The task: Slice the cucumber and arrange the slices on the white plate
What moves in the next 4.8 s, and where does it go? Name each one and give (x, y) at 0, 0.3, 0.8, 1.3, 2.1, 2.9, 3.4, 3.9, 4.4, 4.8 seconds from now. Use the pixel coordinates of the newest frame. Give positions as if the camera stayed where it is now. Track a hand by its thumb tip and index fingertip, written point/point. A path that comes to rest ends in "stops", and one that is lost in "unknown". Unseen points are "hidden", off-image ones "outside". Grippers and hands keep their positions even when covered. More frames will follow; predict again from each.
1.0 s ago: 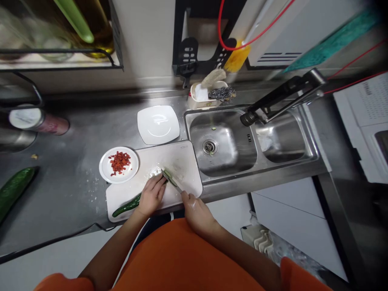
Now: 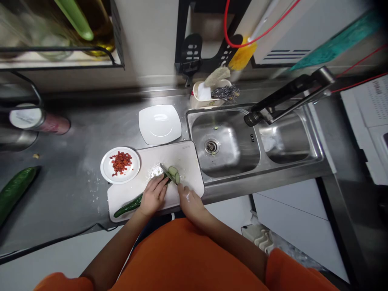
kitchen knife: (170, 176) (177, 174) (175, 179) (176, 186) (174, 183) (171, 176) (175, 176) (176, 186) (176, 185) (175, 183)
right hand: (186, 192)/(180, 189) (191, 189)/(186, 186) (194, 200)/(187, 196) (195, 206)/(187, 202) (190, 201)/(184, 198) (185, 193)/(180, 191) (190, 195)/(184, 190) (194, 206)/(187, 204) (194, 205)/(186, 203) (191, 203)/(184, 201)

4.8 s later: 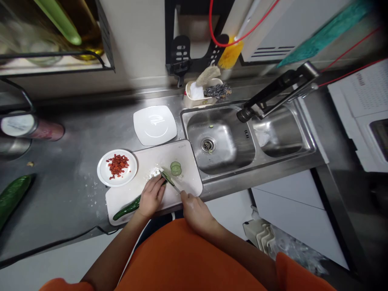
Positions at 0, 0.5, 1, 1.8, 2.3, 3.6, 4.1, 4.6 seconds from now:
kitchen knife: (173, 182) (170, 178) (168, 175) (181, 174) (171, 180) (170, 181) (169, 179) (167, 175)
right hand: (190, 201)/(183, 200) (186, 197)/(180, 195) (184, 193)/(178, 192) (193, 187)/(187, 180) (189, 201)/(181, 192) (189, 199)/(181, 198) (185, 197)/(179, 195) (181, 191)/(175, 189)

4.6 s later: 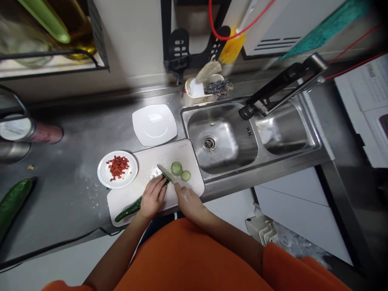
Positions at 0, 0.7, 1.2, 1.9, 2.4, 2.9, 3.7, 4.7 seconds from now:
kitchen knife: (168, 175) (174, 181) (174, 185) (172, 182) (169, 177) (169, 176) (173, 183) (172, 183)
right hand: (183, 192)/(177, 189) (191, 202)/(184, 197) (192, 205)/(185, 202) (188, 200)/(182, 199) (184, 195)/(178, 192) (184, 193)/(178, 186) (191, 205)/(184, 201) (190, 203)/(183, 201)

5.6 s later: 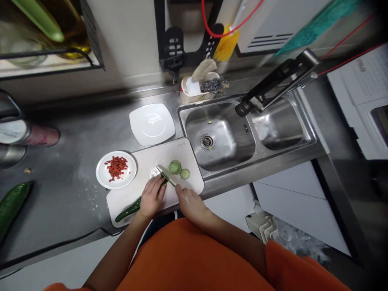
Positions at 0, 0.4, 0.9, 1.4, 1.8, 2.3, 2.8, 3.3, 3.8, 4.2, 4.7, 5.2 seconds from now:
kitchen knife: (168, 176) (167, 175) (172, 177) (173, 184) (173, 184) (169, 181) (167, 177) (169, 175) (174, 176) (176, 174) (178, 178) (181, 179)
cucumber with cut end: (139, 203) (139, 203) (139, 203) (139, 203) (139, 203) (139, 203) (139, 204) (139, 202) (120, 206) (107, 207) (107, 206) (104, 209)
left hand: (164, 186)/(165, 178) (163, 186)/(165, 178) (164, 186)/(165, 178) (164, 186)/(164, 178) (164, 186)/(164, 178) (163, 185)/(165, 178) (164, 186)/(165, 178) (163, 186)/(164, 177) (143, 195)/(147, 183) (129, 200)/(132, 188) (132, 198)/(130, 186) (141, 194)/(137, 185)
right hand: (184, 194)/(178, 192) (181, 191)/(176, 188) (190, 193)/(183, 189) (191, 202)/(184, 200) (190, 201)/(183, 200) (187, 198)/(181, 196) (182, 192)/(177, 190) (184, 191)/(178, 187) (189, 185)/(185, 185) (193, 184)/(190, 183) (194, 188)/(192, 183) (197, 187)/(194, 183)

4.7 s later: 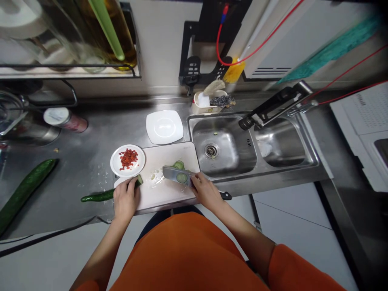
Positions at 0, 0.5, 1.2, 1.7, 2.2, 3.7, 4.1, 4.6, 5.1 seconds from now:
kitchen knife: (181, 176) (183, 178) (186, 176) (187, 176) (175, 187) (170, 189) (170, 189) (168, 189) (176, 194)
round cucumber slice: (181, 178) (184, 178) (183, 180) (163, 175) (161, 175) (160, 178) stops
left hand: (137, 188)/(137, 177) (145, 184)/(144, 176) (179, 178)/(178, 178) (160, 174)/(160, 173) (160, 180)/(158, 171) (159, 182)/(157, 176) (159, 182)/(157, 175) (159, 182)/(157, 175) (156, 177)/(159, 175)
right hand: (194, 187)/(192, 183) (197, 187)/(195, 183) (197, 184)/(192, 182) (201, 188)/(196, 184) (189, 198)/(184, 195) (186, 201)/(180, 200) (185, 202)/(180, 200) (183, 203)/(176, 202) (194, 212)/(186, 209)

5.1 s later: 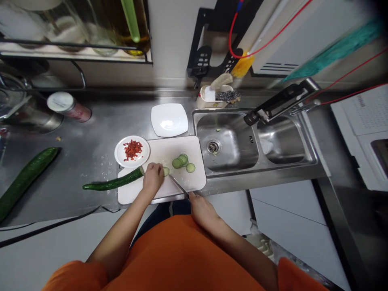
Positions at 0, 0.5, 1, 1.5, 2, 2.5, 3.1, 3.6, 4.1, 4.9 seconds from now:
kitchen knife: (180, 186) (183, 184) (185, 183) (184, 181) (186, 182) (188, 182) (183, 180) (178, 180) (177, 180) (183, 184)
round cucumber slice: (165, 171) (163, 171) (166, 171) (155, 162) stops
round cucumber slice: (176, 163) (176, 163) (176, 163) (176, 163) (177, 163) (174, 162) (168, 170) stops
left hand: (161, 170)/(163, 167) (155, 164)/(157, 164) (160, 171)/(162, 171) (150, 161)/(151, 163) (172, 164)/(174, 160) (170, 163)/(170, 163) (166, 175)/(166, 167) (165, 174)/(164, 167) (166, 173)/(165, 168) (164, 172)/(164, 172)
right hand: (199, 204)/(191, 202) (201, 200)/(194, 198) (202, 197)/(195, 196) (203, 195)/(196, 194) (204, 196)/(197, 195) (204, 195)/(198, 195) (200, 195)/(193, 192) (193, 193)/(187, 191) (192, 193)/(185, 192) (200, 201)/(192, 199)

